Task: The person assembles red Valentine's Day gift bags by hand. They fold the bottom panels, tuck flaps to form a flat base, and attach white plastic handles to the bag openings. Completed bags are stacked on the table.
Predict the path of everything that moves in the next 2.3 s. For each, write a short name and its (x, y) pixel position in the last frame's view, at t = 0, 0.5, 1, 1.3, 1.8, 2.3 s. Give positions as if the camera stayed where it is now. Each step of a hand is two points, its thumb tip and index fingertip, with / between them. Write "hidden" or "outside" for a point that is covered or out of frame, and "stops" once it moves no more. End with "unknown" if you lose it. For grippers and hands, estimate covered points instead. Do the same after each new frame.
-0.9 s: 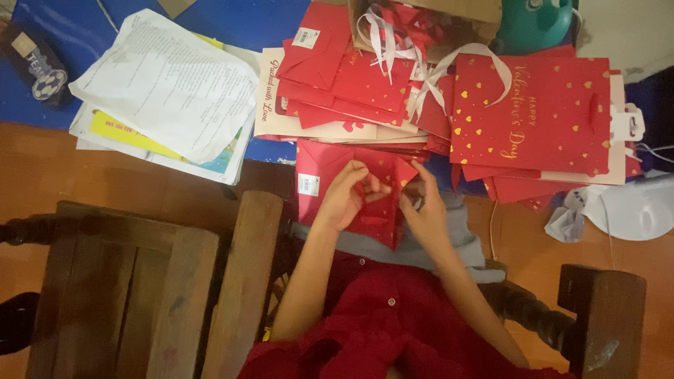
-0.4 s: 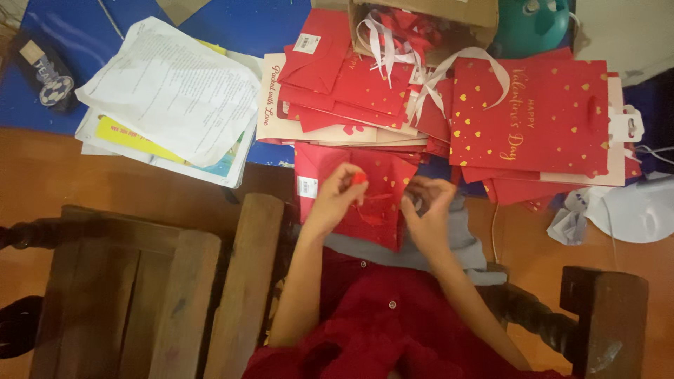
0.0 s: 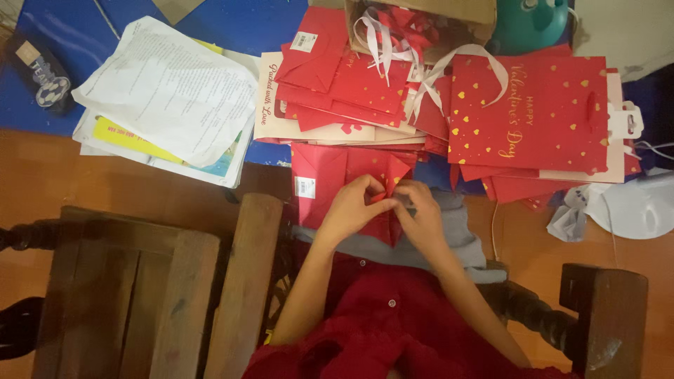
red ribbon handle: (376, 197) (379, 193) (383, 191) (383, 191) (398, 192) (402, 197)
right hand: (394, 201)/(397, 188) (393, 199)/(396, 187) (394, 196)/(397, 190) (396, 197)/(399, 191) (408, 198)/(411, 191) (397, 199)/(399, 191)

